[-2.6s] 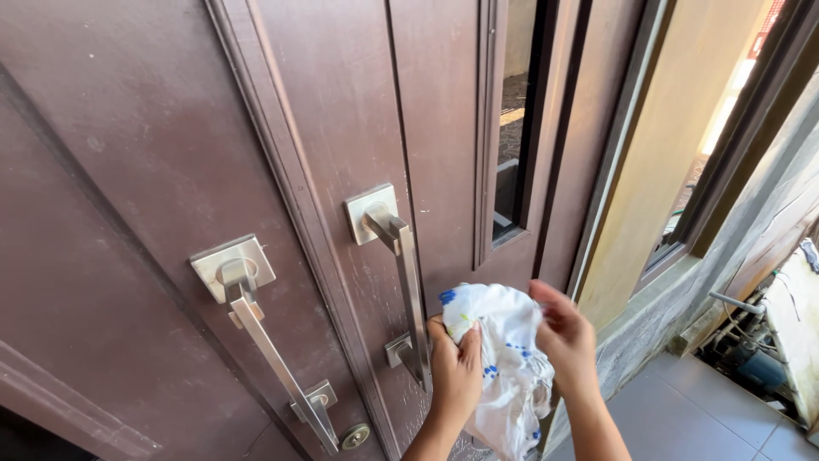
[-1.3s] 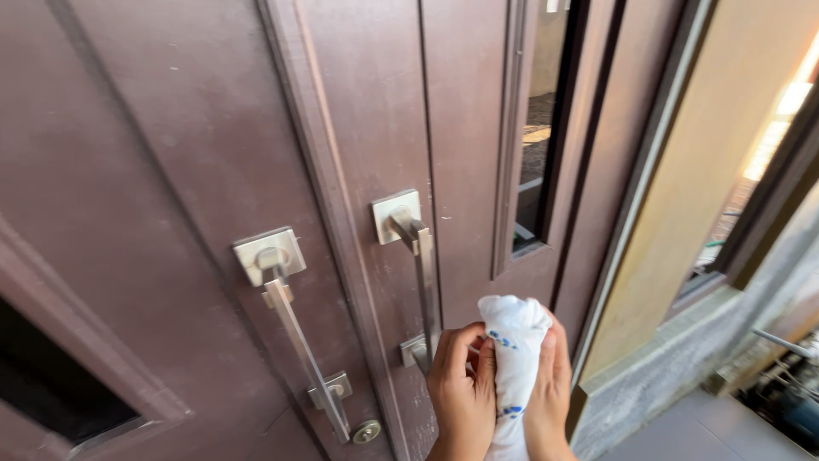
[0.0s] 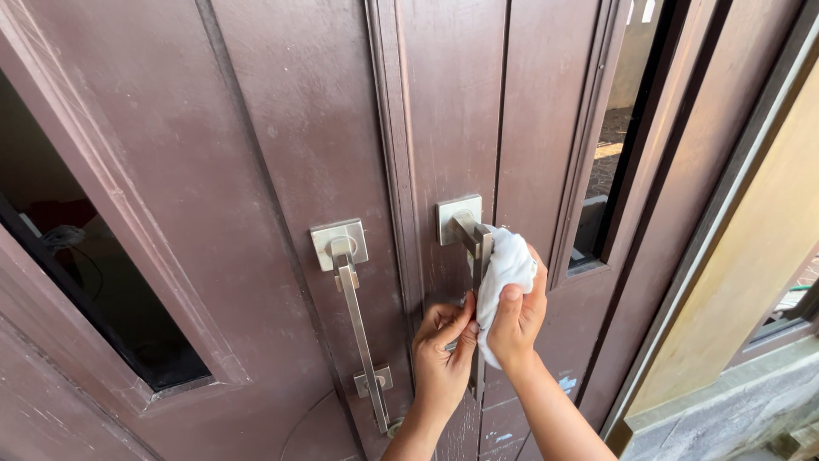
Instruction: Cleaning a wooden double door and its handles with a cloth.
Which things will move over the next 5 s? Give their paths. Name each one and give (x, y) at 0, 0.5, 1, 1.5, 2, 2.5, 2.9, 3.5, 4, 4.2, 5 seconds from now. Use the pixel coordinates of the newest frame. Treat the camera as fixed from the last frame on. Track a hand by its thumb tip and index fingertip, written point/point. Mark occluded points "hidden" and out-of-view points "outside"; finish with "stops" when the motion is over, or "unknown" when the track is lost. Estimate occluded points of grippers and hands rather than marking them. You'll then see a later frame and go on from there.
white cloth with blue print: (504, 279) (492, 372) (496, 401) (517, 380) (524, 307) (466, 358) (486, 262) (485, 300) (461, 324) (460, 311) (462, 339)
left hand: (475, 322)/(473, 294) (478, 325)/(475, 294) (465, 389)/(464, 369) (480, 403)/(469, 389) (481, 402)/(474, 388) (462, 384)/(462, 358) (463, 384)/(461, 352) (463, 385)/(458, 352) (458, 387)/(453, 355) (456, 387)/(451, 354) (463, 387)/(458, 353)
right hand: (510, 292)/(519, 249) (493, 371)/(503, 344) (514, 363)/(500, 348) (557, 390)/(536, 369) (521, 326)/(570, 301) (460, 382)/(460, 352) (472, 289)/(478, 259) (465, 322)/(489, 301) (449, 333)/(462, 316) (447, 320)/(462, 305) (449, 342)/(471, 333)

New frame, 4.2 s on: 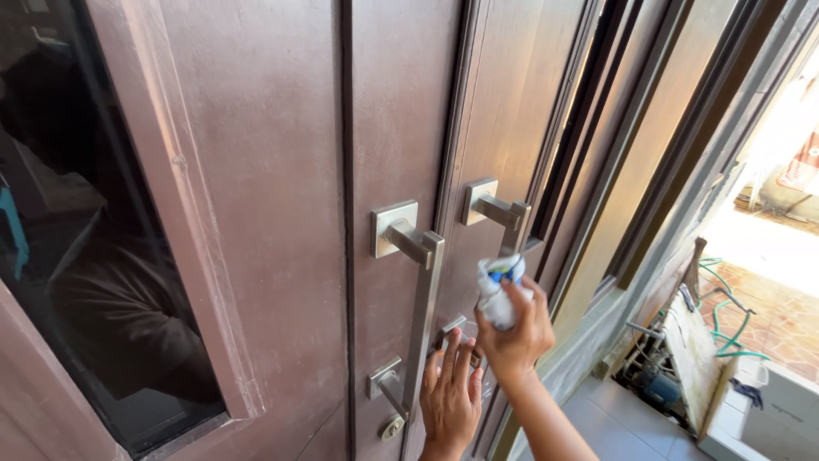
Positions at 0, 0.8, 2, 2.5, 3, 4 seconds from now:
white cloth with blue print: (502, 288) (496, 316) (523, 244) (499, 346) (552, 239) (590, 170)
left hand: (478, 369)/(467, 340) (480, 369)/(468, 339) (484, 367)/(471, 340) (470, 364)/(466, 334) (499, 299)/(481, 288) (463, 316)/(443, 307)
right hand: (483, 301)/(510, 280) (479, 324)/(510, 306) (500, 255)/(540, 238) (488, 351)/(516, 326) (545, 237)/(566, 220) (582, 174)/(601, 159)

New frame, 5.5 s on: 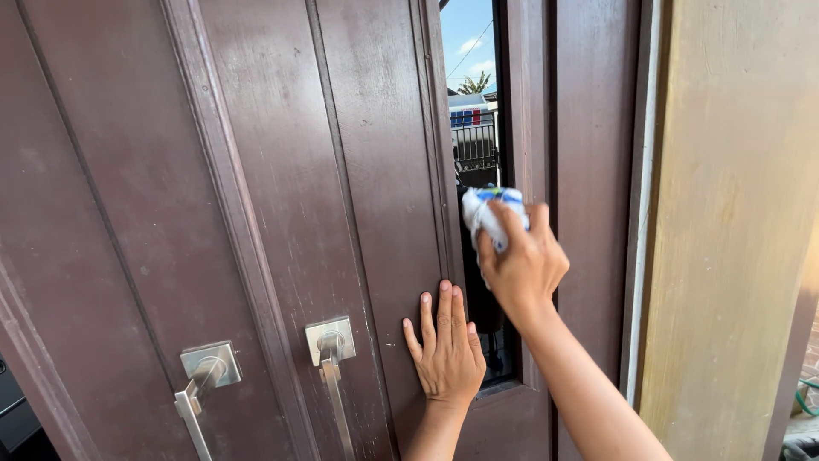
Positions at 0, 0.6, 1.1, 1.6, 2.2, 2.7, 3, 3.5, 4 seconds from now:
white cloth with blue print: (491, 215) (484, 178) (484, 215) (486, 219) (495, 275) (501, 392) (521, 391) (511, 436) (484, 447)
left hand: (469, 324)/(452, 288) (470, 324)/(453, 289) (467, 327)/(454, 290) (465, 330)/(455, 296) (463, 332)/(457, 298) (460, 364)/(459, 327) (462, 427)/(456, 389) (453, 456)/(454, 405) (447, 456)/(451, 406)
right hand: (482, 229)/(488, 201) (476, 188)/(482, 159) (476, 232)/(484, 204) (478, 241)/(489, 213) (488, 288)/(500, 264) (496, 411)/(495, 381) (519, 409)/(519, 380) (509, 428)/(515, 401) (489, 452)/(498, 423)

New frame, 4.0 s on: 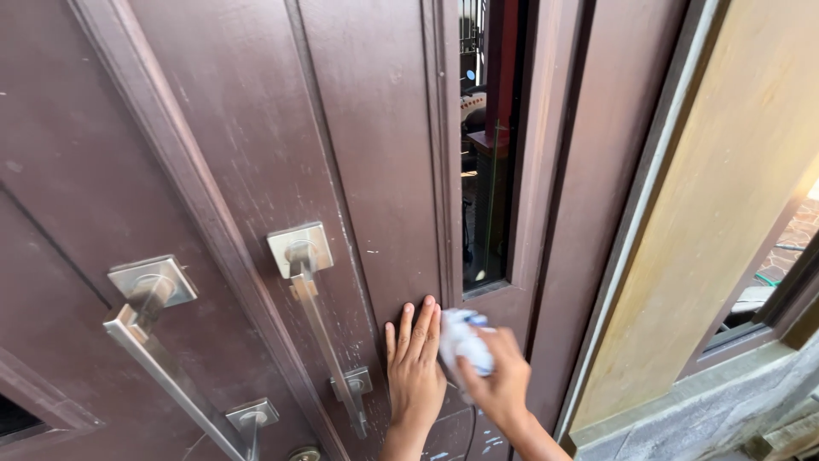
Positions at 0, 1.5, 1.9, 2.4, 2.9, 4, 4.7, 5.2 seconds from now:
white cloth with blue print: (465, 344) (406, 321) (396, 341) (454, 347) (484, 347) (406, 388) (437, 359) (505, 327)
left hand: (426, 350)/(434, 307) (351, 409)/(361, 386) (352, 406)/(362, 389) (352, 407)/(361, 388) (354, 406)/(359, 383) (343, 412)/(351, 385) stops
right hand: (469, 349)/(481, 324) (397, 338)/(409, 314) (387, 357)/(399, 335) (442, 352)/(463, 340) (467, 352)/(492, 344) (405, 403)/(408, 379) (434, 375)/(448, 351) (494, 332)/(518, 322)

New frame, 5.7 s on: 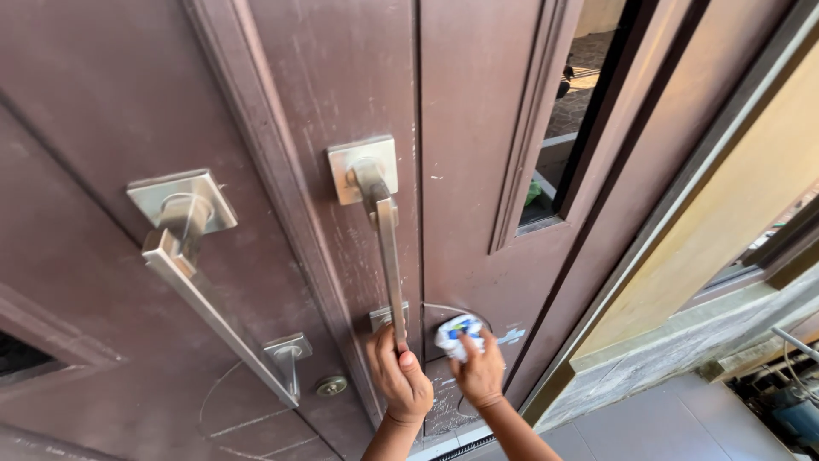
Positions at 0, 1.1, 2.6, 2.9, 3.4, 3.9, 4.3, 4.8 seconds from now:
white cloth with blue print: (459, 336) (515, 287) (542, 284) (486, 293) (523, 283) (420, 358) (358, 369) (333, 384)
left hand: (403, 353)/(397, 323) (405, 371)/(391, 340) (405, 382)/(394, 345) (417, 360)/(379, 342) (394, 361)/(367, 334) (332, 409)/(328, 389) (263, 417)/(232, 387) (266, 406)/(257, 377)
right hand: (455, 352)/(464, 328) (499, 295)/(526, 280) (530, 287)/(559, 275) (474, 308)/(495, 284) (508, 285)/(536, 269) (415, 377)/(421, 349) (344, 378)/(358, 359) (315, 398)/(332, 377)

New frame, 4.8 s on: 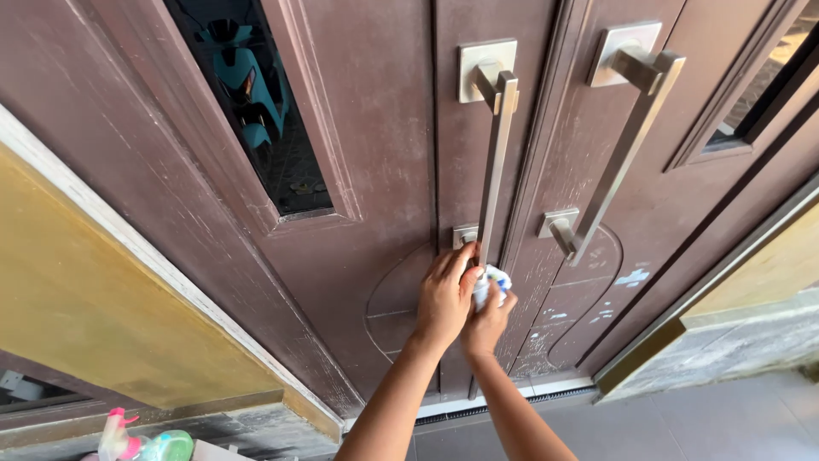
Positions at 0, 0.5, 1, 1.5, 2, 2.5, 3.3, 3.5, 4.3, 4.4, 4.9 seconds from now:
white cloth with blue print: (490, 284) (486, 301) (472, 299) (491, 298) (466, 293) (441, 287) (436, 312) (433, 313) (435, 312) (432, 296) (442, 304)
left hand: (479, 268)/(473, 244) (480, 269)/(474, 246) (479, 268)/(473, 244) (478, 269)/(476, 241) (453, 265)/(467, 236) (376, 284)/(382, 263) (365, 292)/(369, 267) stops
right hand: (473, 294)/(491, 278) (466, 316)/(476, 293) (460, 321)/(463, 299) (479, 304)/(496, 292) (436, 287)/(455, 277) (436, 294)/(452, 277) (443, 297)/(458, 291) (443, 299)/(457, 292) (448, 302)/(467, 300) (437, 290)/(459, 284) (452, 294)/(469, 293)

